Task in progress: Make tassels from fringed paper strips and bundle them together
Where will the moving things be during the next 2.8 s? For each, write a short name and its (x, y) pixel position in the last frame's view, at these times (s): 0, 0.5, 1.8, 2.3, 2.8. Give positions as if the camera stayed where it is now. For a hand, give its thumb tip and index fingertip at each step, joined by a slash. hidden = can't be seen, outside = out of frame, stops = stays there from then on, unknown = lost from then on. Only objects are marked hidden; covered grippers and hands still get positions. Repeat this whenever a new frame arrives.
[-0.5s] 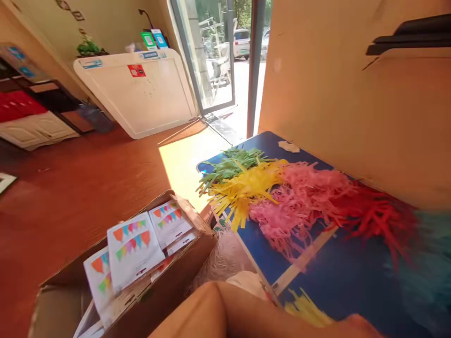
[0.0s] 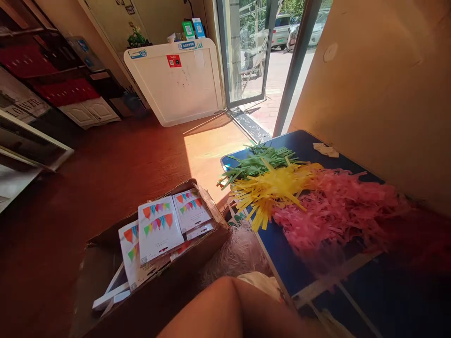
yellow paper tassel: hidden (357, 326) outside outside outside

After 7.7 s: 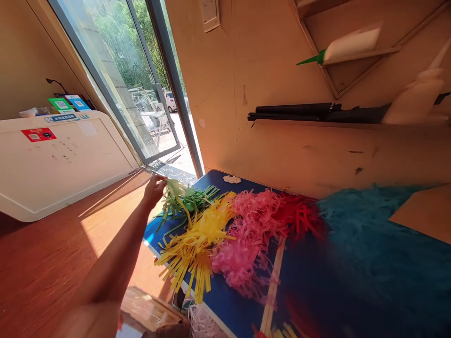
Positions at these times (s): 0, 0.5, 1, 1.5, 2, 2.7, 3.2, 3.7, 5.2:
light green fringed paper: (173, 192) (162, 178) (259, 227) (303, 287) (305, 261) (294, 245) (340, 303) (328, 277) (330, 291)
left hand: (172, 183)/(168, 179) (150, 161)/(148, 162) (277, 225)/(286, 221) (305, 264)/(327, 228) (274, 248)/(299, 236) (279, 248)/(290, 240) (315, 288)/(329, 292) (277, 245)/(284, 242) (318, 274)/(312, 272)

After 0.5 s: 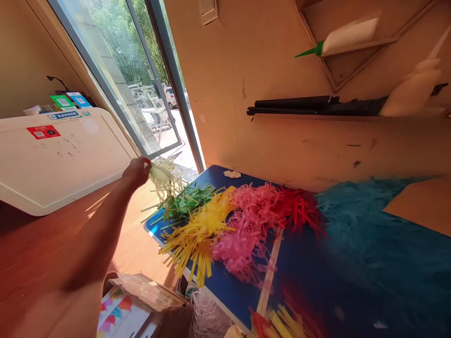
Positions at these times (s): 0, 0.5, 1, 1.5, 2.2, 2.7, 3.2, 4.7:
light green fringed paper: (163, 177) (253, 219) (295, 274) (300, 252) (289, 237) (334, 293) (322, 269) (326, 282)
left hand: (151, 161)/(150, 161) (271, 218)/(279, 214) (297, 254)/(319, 220) (270, 241)/(294, 229) (274, 240)/(285, 233) (310, 279)/(324, 282) (274, 239)/(282, 237) (314, 267)/(309, 265)

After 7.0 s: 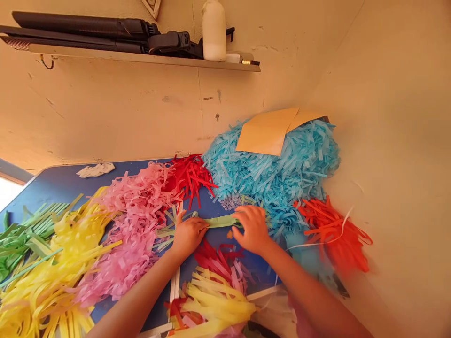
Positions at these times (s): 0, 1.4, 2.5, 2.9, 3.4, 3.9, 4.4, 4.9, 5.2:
left hand: (207, 224)/(210, 226) (209, 228)/(212, 227) (203, 219)/(200, 223) (204, 218)/(200, 221) (212, 219)/(213, 220) (210, 217)/(213, 220) (205, 222)/(206, 224) (209, 221)/(215, 221) (213, 222)/(218, 222)
right hand: (232, 226)/(230, 217) (222, 222)/(224, 226) (228, 215)/(230, 218) (229, 215)/(232, 218) (220, 214)/(223, 218) (219, 216)/(222, 218) (229, 217)/(231, 220) (230, 215)/(230, 216) (220, 218)/(223, 221)

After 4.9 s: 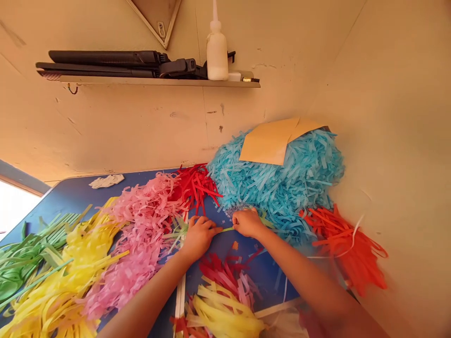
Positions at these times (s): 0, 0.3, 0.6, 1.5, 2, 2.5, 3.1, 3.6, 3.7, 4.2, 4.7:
light green fringed paper: (227, 229) (222, 228) (221, 224) (212, 277) (218, 263) (222, 254) (223, 264) (227, 271) (227, 271) (231, 274) (231, 273)
left hand: (215, 230)/(221, 230) (219, 232)/(224, 232) (217, 223)/(220, 226) (208, 241)/(213, 238) unknown
right hand: (236, 224)/(236, 226) (226, 228)/(229, 231) (223, 221)/(227, 225) (206, 235)/(207, 230) (252, 243)/(247, 244) (236, 249)/(231, 247) (238, 260)/(239, 258) (241, 268)/(242, 266) (243, 267)/(243, 264) (244, 266)/(244, 271) (248, 264)/(246, 271)

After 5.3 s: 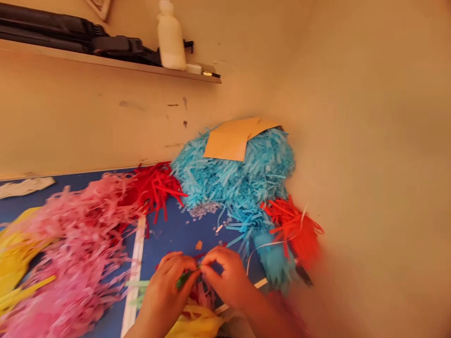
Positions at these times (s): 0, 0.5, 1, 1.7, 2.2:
light green fringed paper: (183, 280) hidden hidden outside outside
thin white string: (285, 241) (279, 240) (261, 278) (239, 334) outside
right hand: (205, 265)/(202, 270) (314, 184)/(308, 184) (275, 234)/(269, 238) outside outside

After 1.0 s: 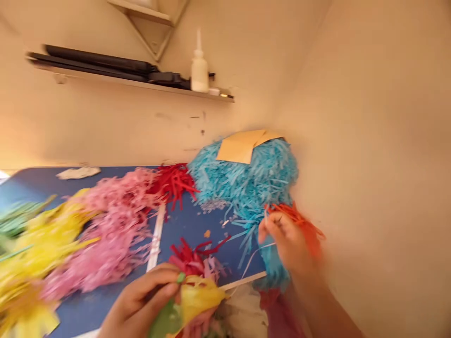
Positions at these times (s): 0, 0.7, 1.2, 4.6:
thin white string: (254, 253) (232, 296) (234, 306) outside
bundle of multicolored tassels: (197, 268) (197, 268) (197, 268) (243, 312)
right hand: (268, 220)/(263, 224) outside outside outside

